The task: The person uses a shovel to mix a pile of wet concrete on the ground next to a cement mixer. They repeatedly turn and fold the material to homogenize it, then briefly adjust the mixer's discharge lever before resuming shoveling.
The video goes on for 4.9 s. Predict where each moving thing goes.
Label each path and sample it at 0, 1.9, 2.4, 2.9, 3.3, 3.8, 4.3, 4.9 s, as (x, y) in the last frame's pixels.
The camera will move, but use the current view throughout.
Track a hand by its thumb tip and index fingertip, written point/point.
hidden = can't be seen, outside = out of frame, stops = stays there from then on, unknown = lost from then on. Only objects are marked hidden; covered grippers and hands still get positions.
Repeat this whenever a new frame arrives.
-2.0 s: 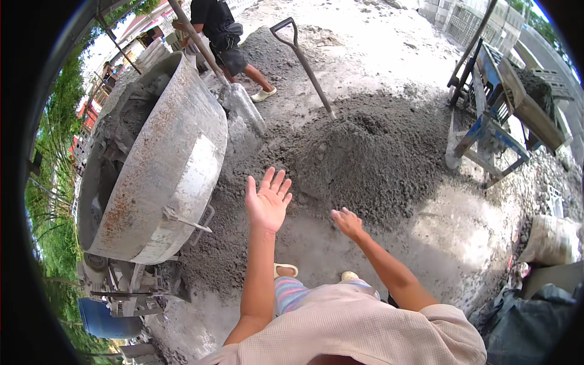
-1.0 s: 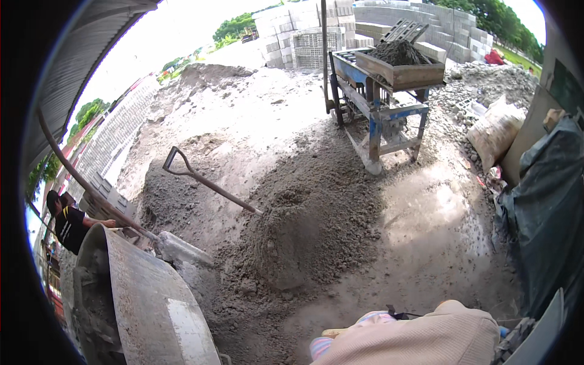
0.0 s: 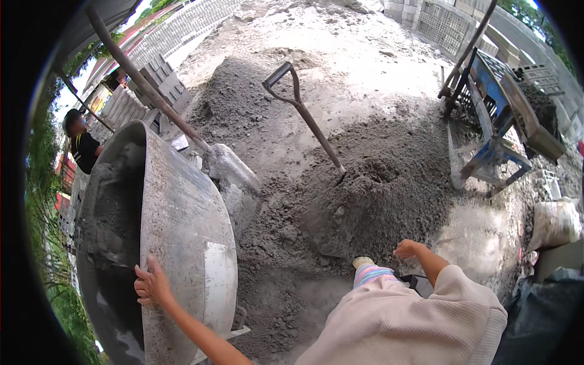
D-handle shovel: (315, 130) (327, 133) (331, 129) (360, 150) (367, 315) (372, 328) (406, 313) (342, 324)
left hand: (156, 264)/(135, 268) (172, 267)/(136, 272) unknown
right hand: (394, 251)/(398, 254) (292, 67)/(293, 67) (294, 48)/(291, 47) unknown

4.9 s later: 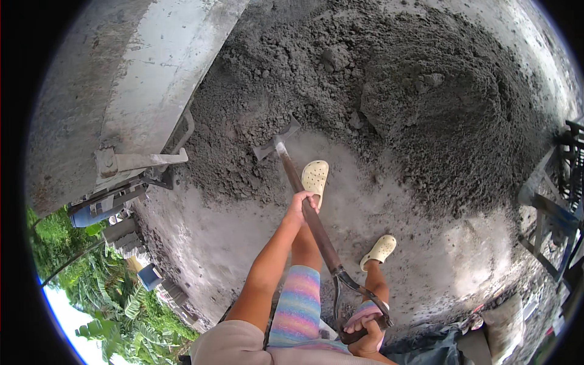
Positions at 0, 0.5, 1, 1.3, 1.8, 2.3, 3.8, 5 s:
D-handle shovel: (313, 222) (322, 196) (342, 233) (417, 227) (364, 251) (295, 191) (435, 228) (313, 180)
left hand: (310, 193)/(307, 199) (317, 174)/(315, 178) (353, 219)/(348, 221) (434, 248)/(424, 241) (378, 234)/(374, 238) (285, 161)/(283, 166) (453, 244)/(441, 233) (312, 159)/(308, 162)
right hand: (367, 322)/(368, 322) (396, 274)/(396, 276) (386, 322)/(385, 323) (388, 336)/(385, 338) (420, 356)/(420, 354) (370, 299)/(373, 293) (385, 332)/(381, 333) (370, 277)/(369, 279)

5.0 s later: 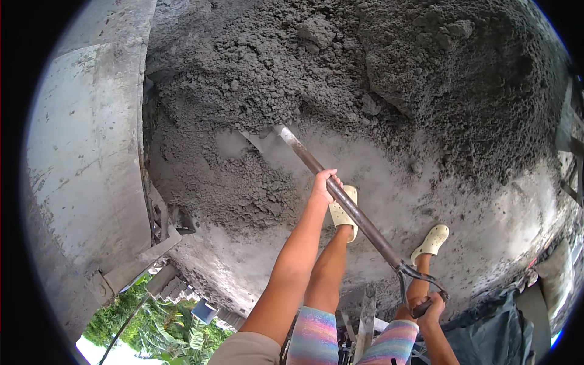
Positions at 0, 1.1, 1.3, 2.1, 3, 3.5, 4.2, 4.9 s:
D-handle shovel: (343, 198) (505, 232) (529, 249) (425, 313) (345, 236) (387, 270) (504, 256) (380, 315)
left hand: (335, 168)/(331, 174) (520, 257)/(511, 251) (540, 257)/(534, 247) (413, 274)/(413, 279) (312, 207)/(311, 213) (382, 244)/(378, 249) (534, 258)/(524, 255) (361, 271)/(360, 276)
right hand: (432, 294)/(431, 296) (456, 327)/(455, 331) (456, 341)/(454, 345) outside (440, 263)/(439, 263) (458, 322)/(458, 320) (464, 330)/(463, 331) outside/(456, 361)

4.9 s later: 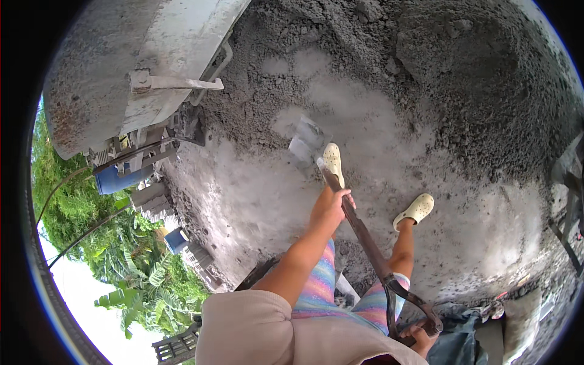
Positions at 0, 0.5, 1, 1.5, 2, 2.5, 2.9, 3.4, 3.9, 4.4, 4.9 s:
D-handle shovel: (356, 224) (289, 174) (345, 200) (463, 210) (421, 218) (352, 177) (308, 129) (336, 165) (434, 200) (466, 184) (388, 181)
left hand: (347, 189)/(345, 195) (281, 146)/(278, 151) (344, 181)/(341, 185) (481, 217)/(472, 214) (430, 200)/(426, 203) (344, 150)/(341, 156) (292, 114)/(290, 118) (326, 147)/(324, 149) (450, 214)/(445, 214) (484, 194)/(476, 190) (380, 158)/(376, 162)
right hand: (417, 329)/(424, 308) (337, 238)/(340, 235) (420, 280)/(418, 281) (426, 320)/(423, 322) (437, 331)/(436, 331) (432, 291)/(435, 287) (383, 166)/(384, 165) (412, 224)/(412, 225) (432, 321)/(430, 323) (441, 314)/(438, 316) (436, 303)/(435, 303)

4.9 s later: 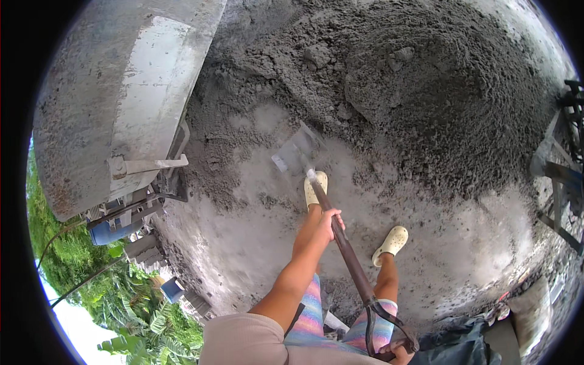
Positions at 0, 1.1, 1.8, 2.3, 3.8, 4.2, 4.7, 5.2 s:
D-handle shovel: (339, 235) (325, 200) (400, 206) (460, 199) (338, 206) (396, 245) (451, 201) (342, 236)
left hand: (335, 211)/(332, 216) (321, 182)/(318, 185) (410, 199)/(405, 198) (481, 201)/(469, 193) (339, 186)/(335, 189) (409, 241)/(406, 242) (475, 216)/(461, 203) (340, 207)/(336, 212)
right hand: (401, 336)/(401, 336) (390, 280)/(391, 279) (408, 316)/(406, 317) (430, 317)/(428, 320) (394, 300)/(395, 297) (410, 345)/(408, 345) (427, 330)/(424, 334) (414, 332)/(411, 331)

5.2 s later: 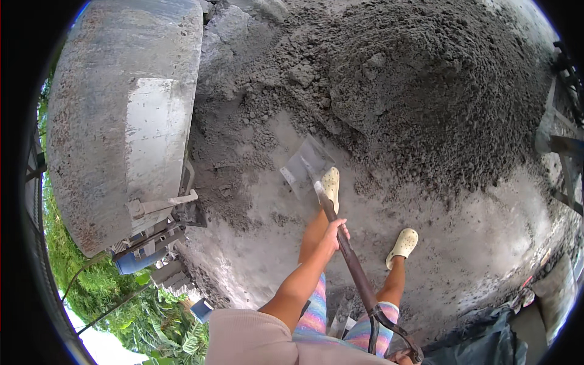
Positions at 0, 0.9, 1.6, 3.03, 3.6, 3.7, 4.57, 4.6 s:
D-handle shovel: (345, 246) (303, 164) (354, 232) (325, 201) (312, 149) (314, 152) (415, 231) (423, 224)
left hand: (345, 217)/(342, 222) (294, 138)/(292, 144) (353, 211)/(350, 214) (326, 179)/(323, 183) (308, 130)/(306, 134) (310, 137)/(309, 139) (433, 248)/(429, 252) (440, 245)/(435, 249)
right hand: (411, 338)/(409, 336) (367, 224)/(371, 223) (414, 315)/(416, 313) (381, 300)/(382, 301) (381, 208)/(382, 207) (381, 213)/(381, 212) (425, 330)/(423, 332) (425, 330)/(423, 333)

